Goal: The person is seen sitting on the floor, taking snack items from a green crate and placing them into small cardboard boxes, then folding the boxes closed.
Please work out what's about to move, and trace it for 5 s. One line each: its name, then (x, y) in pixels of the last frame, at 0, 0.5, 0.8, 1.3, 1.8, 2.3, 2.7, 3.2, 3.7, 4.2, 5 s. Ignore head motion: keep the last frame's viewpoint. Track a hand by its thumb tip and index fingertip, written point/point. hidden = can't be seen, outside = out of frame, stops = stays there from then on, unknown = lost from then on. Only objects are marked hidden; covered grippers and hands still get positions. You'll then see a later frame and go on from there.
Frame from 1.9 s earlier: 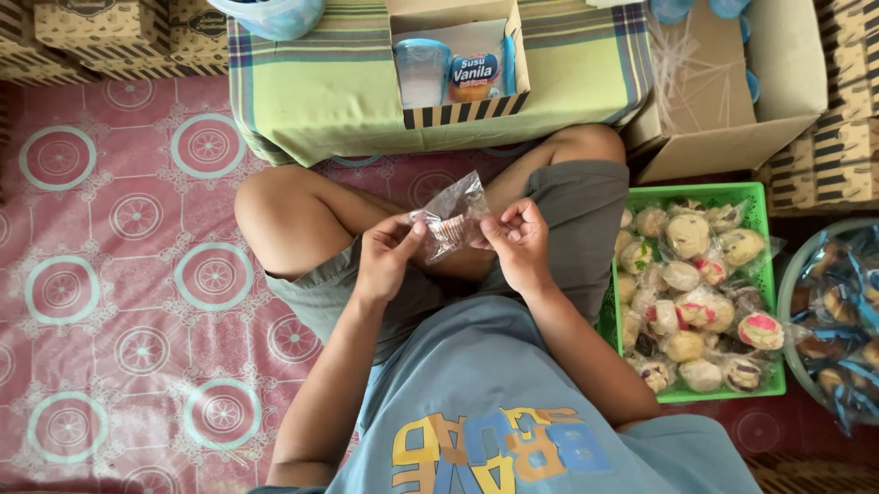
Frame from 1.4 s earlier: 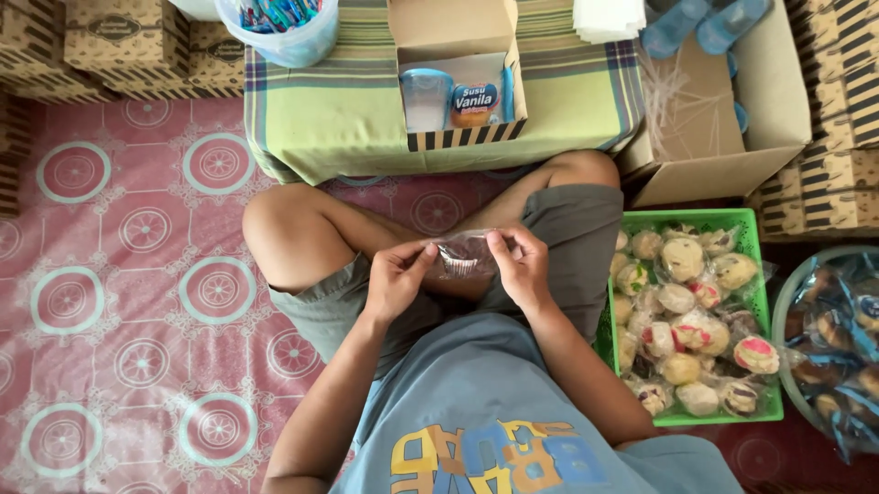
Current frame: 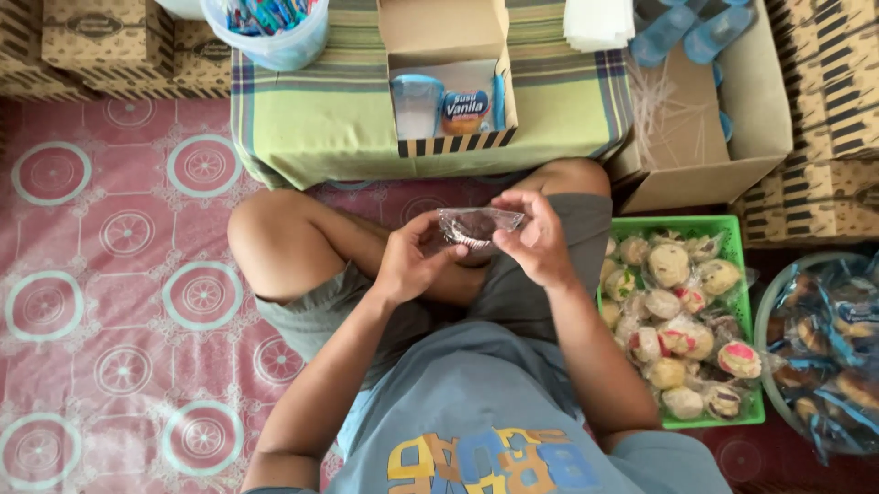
plastic-wrapped chocolate cupcake: (474, 228) (479, 63) (476, 60) (476, 70) (474, 73) (471, 77) (469, 80) (469, 92) stops
left hand: (476, 253)/(461, 215) (471, 88)/(466, 21) (462, 78)/(466, 19) (464, 92)/(466, 36) (450, 75)/(452, 49) (452, 83)/(442, 60) (453, 89)/(441, 67) (407, 36)/(392, 10) (375, 110)/(365, 101) (283, 14)/outside (319, 13)/(315, 7)
right hand: (491, 234)/(504, 193) (491, 75)/(490, 27) (480, 75)/(483, 33) (478, 81)/(482, 42) (489, 73)/(484, 46) (494, 79)/(484, 52) (502, 70)/(502, 60) (507, 43)/(521, 9) (521, 93)/(527, 83) (524, 92)/(527, 83) (520, 99)/(528, 90)

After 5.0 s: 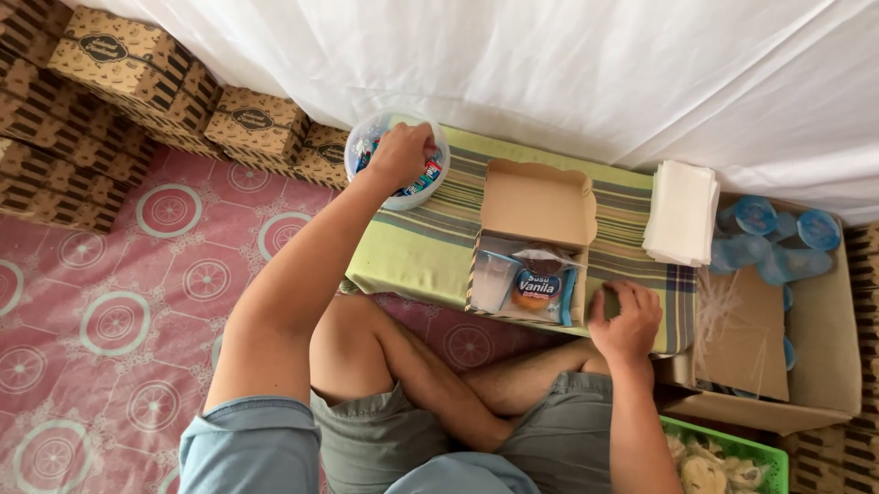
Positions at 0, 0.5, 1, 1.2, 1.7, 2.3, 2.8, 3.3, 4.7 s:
small red and blue candy: hidden hidden hidden (405, 145) (450, 228) (519, 405) (519, 431) (528, 415) (549, 316)
left hand: (429, 156)/(427, 149) (436, 170)/(436, 157) (425, 153)/(422, 135) (417, 145)/(413, 141) (457, 221)/(457, 218) (519, 409)/(519, 393) (514, 432)/(514, 421) (520, 414)/(518, 406) (537, 303)/(537, 296)
right hand: (595, 290)/(605, 285) (599, 291)/(607, 285) (600, 292)/(608, 286) (600, 293)/(608, 286) (611, 297)/(625, 287) (527, 408)/(529, 402) (518, 438)/(521, 424) (538, 416)/(539, 409) (566, 319)/(572, 313)

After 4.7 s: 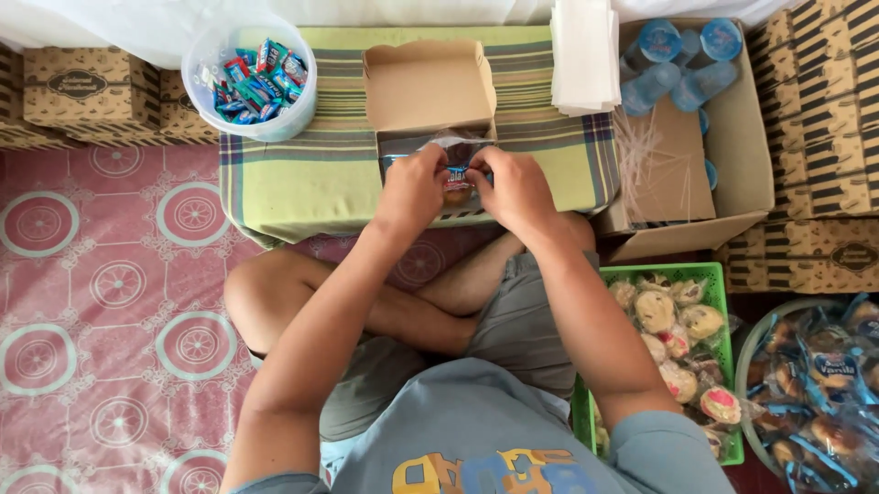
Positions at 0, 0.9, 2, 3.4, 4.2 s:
patterned cardboard snack box: (437, 162) (437, 162) (447, 144) (445, 171) (453, 163)
left hand: (446, 173)/(444, 166) (391, 128)/(401, 129) (400, 82)/(372, 55) (410, 226)/(410, 180) (474, 198)/(441, 124)
right hand: (472, 174)/(475, 167) (507, 139)/(502, 142) (498, 86)/(498, 61) (498, 226)/(490, 180) (484, 209)/(489, 184)

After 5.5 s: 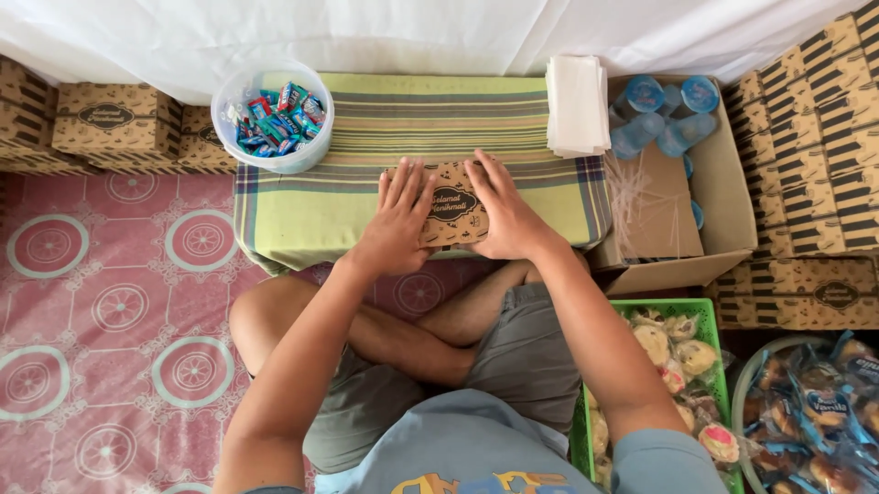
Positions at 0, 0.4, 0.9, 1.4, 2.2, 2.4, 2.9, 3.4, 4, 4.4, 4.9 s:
left hand: (430, 254)/(432, 175) (435, 248)/(407, 172) (411, 248)/(385, 205) (427, 189)/(387, 148) (440, 195)/(382, 154) (441, 194)/(381, 155) (439, 194)/(378, 158) (436, 193)/(380, 159) (441, 198)/(410, 160) (439, 199)/(407, 160) (433, 193)/(405, 160)
right hand: (464, 247)/(469, 157) (459, 243)/(481, 156) (458, 242)/(486, 154) (454, 247)/(494, 154) (480, 158)/(478, 153) (458, 154)/(455, 156) (392, 160)/(398, 166) (397, 165)/(399, 165) (491, 239)/(489, 229) (468, 239)/(463, 243) (452, 243)/(445, 247)

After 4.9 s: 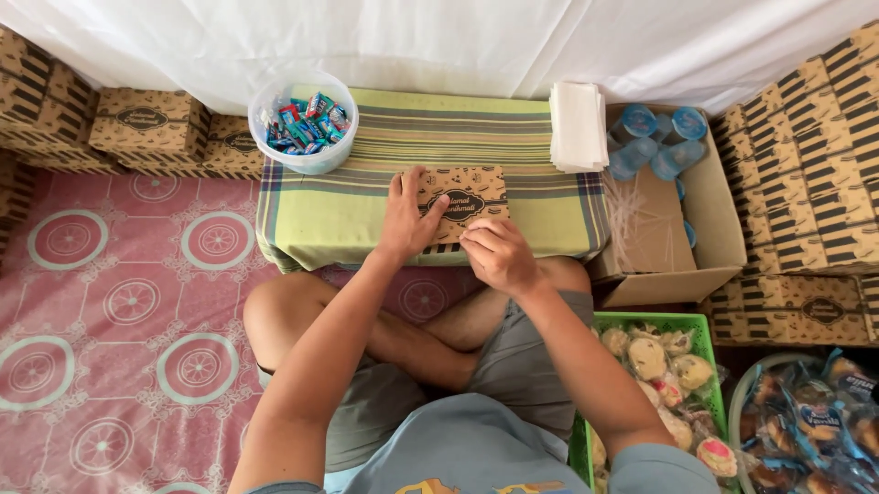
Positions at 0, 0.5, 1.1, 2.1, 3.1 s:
patterned cardboard snack box: (457, 209) (459, 211) (457, 203) (340, 281) (103, 133)
left hand: (446, 195)/(423, 165) (443, 198)/(421, 167) (452, 191)/(404, 166) (337, 307)/(315, 298) (78, 152)/(99, 155)
right hand: (464, 237)/(458, 240) (435, 247)/(432, 253) (502, 207)/(501, 205) (409, 317)/(418, 276) (386, 376)/(389, 334)

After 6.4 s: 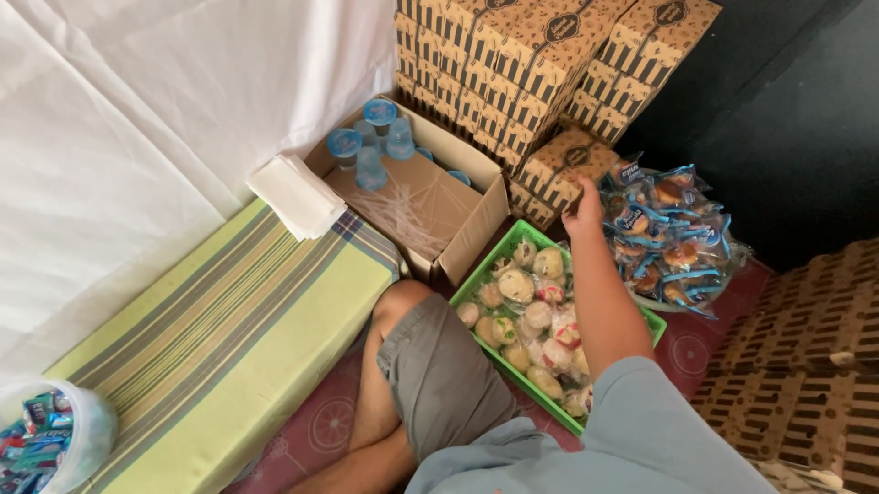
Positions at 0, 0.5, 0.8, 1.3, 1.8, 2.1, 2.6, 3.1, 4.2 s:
patterned cardboard snack box: (570, 169) (448, 217) (320, 344) (284, 375) (310, 407) (302, 433) (257, 429) (217, 449) (274, 424)
right hand: (579, 166)/(583, 186) (446, 270)/(467, 248) (362, 353)/(347, 356) (320, 409)/(356, 346) (345, 365)/(327, 376) (341, 354)/(326, 368) (303, 444)/(282, 395) outside/(251, 484) (305, 431)/(311, 365)

